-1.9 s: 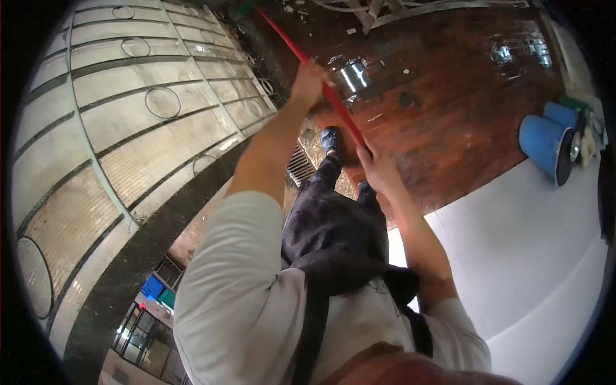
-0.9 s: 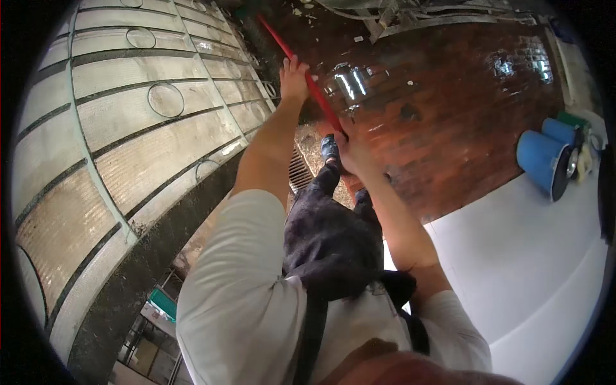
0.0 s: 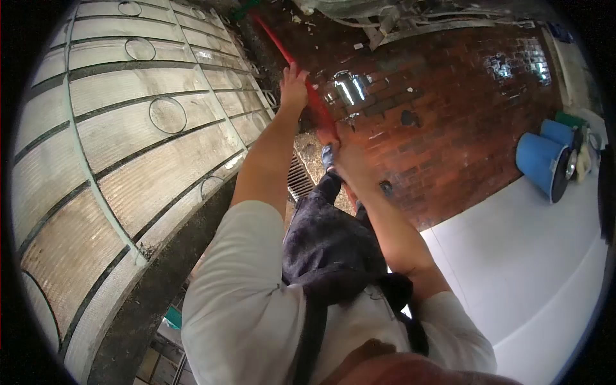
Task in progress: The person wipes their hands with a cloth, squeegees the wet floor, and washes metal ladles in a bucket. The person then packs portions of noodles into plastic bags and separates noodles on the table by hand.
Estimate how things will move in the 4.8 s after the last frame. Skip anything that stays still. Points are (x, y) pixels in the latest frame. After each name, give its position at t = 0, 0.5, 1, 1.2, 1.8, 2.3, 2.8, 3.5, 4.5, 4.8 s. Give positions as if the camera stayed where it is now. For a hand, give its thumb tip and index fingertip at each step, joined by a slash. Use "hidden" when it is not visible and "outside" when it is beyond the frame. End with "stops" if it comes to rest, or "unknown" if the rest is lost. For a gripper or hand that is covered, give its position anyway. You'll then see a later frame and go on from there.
red-handled floor squeegee with green head: (289, 60) (364, 137) (313, 60) (367, 101) (390, 106) (438, 170) (440, 181) (360, 84) (497, 248) (511, 238)
left hand: (316, 84)/(309, 75) (394, 195)/(394, 194) (329, 75)/(328, 70) (385, 139)/(386, 137) (404, 144)/(399, 137) (451, 209)/(450, 204) (454, 224)/(454, 221) (375, 126)/(374, 118) (490, 263)/(490, 255) (500, 241)/(500, 237)
right hand: (337, 144)/(343, 126) (423, 272)/(428, 254) (354, 138)/(359, 124) (422, 218)/(425, 200) (438, 214)/(441, 194) (470, 279)/(473, 264) (480, 294)/(482, 279) (410, 200)/(412, 183) (509, 336)/(512, 330) (531, 304)/(531, 300)

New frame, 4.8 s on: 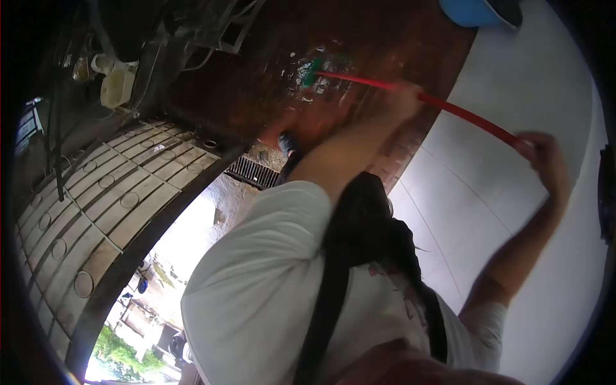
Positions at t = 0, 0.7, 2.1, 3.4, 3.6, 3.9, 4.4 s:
red-handled floor squeegee with green head: (397, 89) (380, 25) (314, 15) outside outside outside outside
left hand: (418, 104)/(415, 100) (412, 41)/(406, 41) (350, 29)/(341, 30) (401, 15)/(395, 12) (451, 2)/(443, 0) outside (382, 9)/(375, 5)
right hand: (513, 146)/(516, 140) (512, 57)/(507, 47) outside outside unknown

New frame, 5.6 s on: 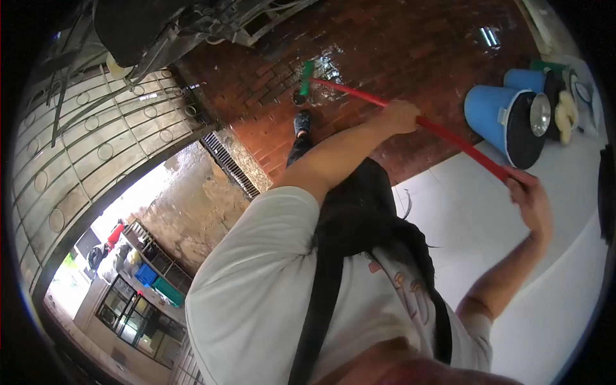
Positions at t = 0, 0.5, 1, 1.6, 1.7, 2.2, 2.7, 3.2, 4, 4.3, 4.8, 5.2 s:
red-handled floor squeegee with green head: (390, 106) (373, 85) (302, 57) (336, 14) (372, 5) (409, 3) outside outside outside outside outside hidden
left hand: (412, 125)/(411, 119) (391, 102)/(385, 96) (327, 74)/(323, 71) (361, 38)/(350, 40) (392, 33)/(383, 31) (410, 26)/(401, 27) outside (509, 4)/(504, 1) (455, 12)/(451, 14) (424, 1)/(422, 2) outside outside
right hand: (504, 181)/(500, 170) (498, 160)/(493, 145) (402, 81)/(397, 75) (448, 19)/(442, 19) (491, 19)/(483, 19) (506, 30)/(498, 26) unknown

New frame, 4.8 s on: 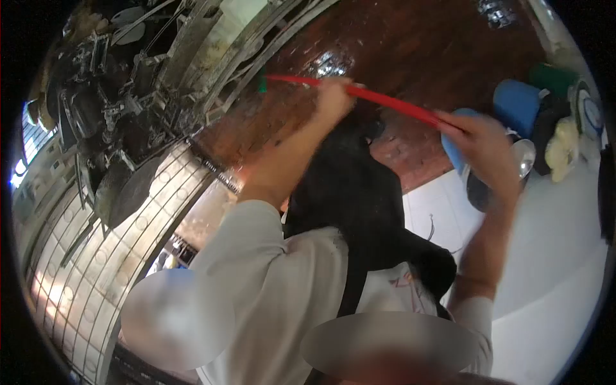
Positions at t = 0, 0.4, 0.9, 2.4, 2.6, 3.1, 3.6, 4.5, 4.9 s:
red-handled floor squeegee with green head: (327, 85) (408, 14) (414, 63) (253, 145) (273, 176) (227, 208) (216, 218) (182, 203) (218, 241)
left hand: (358, 92)/(353, 91) (451, 32)/(445, 27) (456, 79)/(442, 79) (295, 128)/(288, 127) (319, 169)/(314, 160) (266, 206)/(265, 202) (243, 220)/(242, 216) (197, 192)/(194, 189) (234, 251)/(233, 248)

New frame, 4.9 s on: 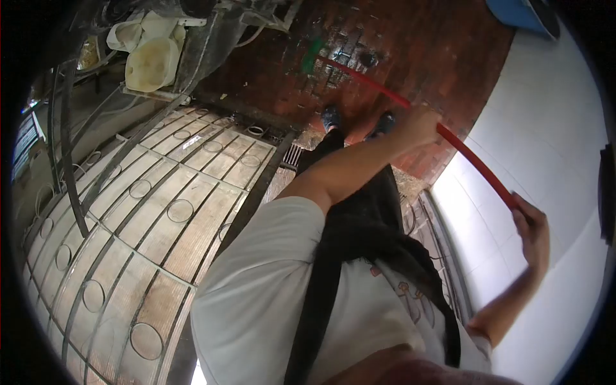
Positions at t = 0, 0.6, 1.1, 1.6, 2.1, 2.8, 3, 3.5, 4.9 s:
red-handled floor squeegee with green head: (406, 104) (338, 93) (293, 114) (341, 129) (219, 106) (248, 119) (245, 117) (276, 120) (302, 126)
left hand: (435, 129)/(429, 127) (377, 117)/(373, 110) (317, 125)/(318, 122) (372, 145)/(369, 141) (241, 111)/(236, 109) (264, 124)/(259, 125) (257, 124)/(252, 122) (294, 131)/(293, 129) (324, 141)/(320, 138)
right hand: (512, 211)/(510, 197) (462, 173)/(461, 158) (373, 169)/(368, 155) (450, 202)/(443, 180) (271, 150)/(266, 136) (298, 161)/(296, 148) (290, 160)/(291, 148) (343, 176)/(340, 158) (381, 194)/(376, 172)

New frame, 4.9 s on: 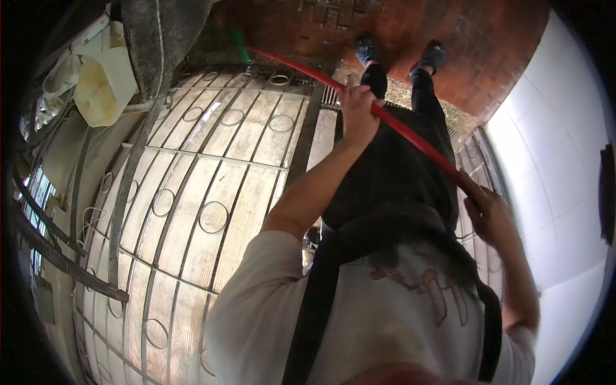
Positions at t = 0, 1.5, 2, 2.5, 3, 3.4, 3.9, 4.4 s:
red-handled floor squeegee with green head: (343, 90) (509, 104) (475, 74) hidden hidden hidden hidden hidden
left hand: (376, 101)/(369, 98) (528, 137)/(525, 133) (452, 75)/(439, 67) unknown
right hand: (463, 197)/(458, 165) (580, 286)/(590, 261) (567, 201)/(564, 176) unknown

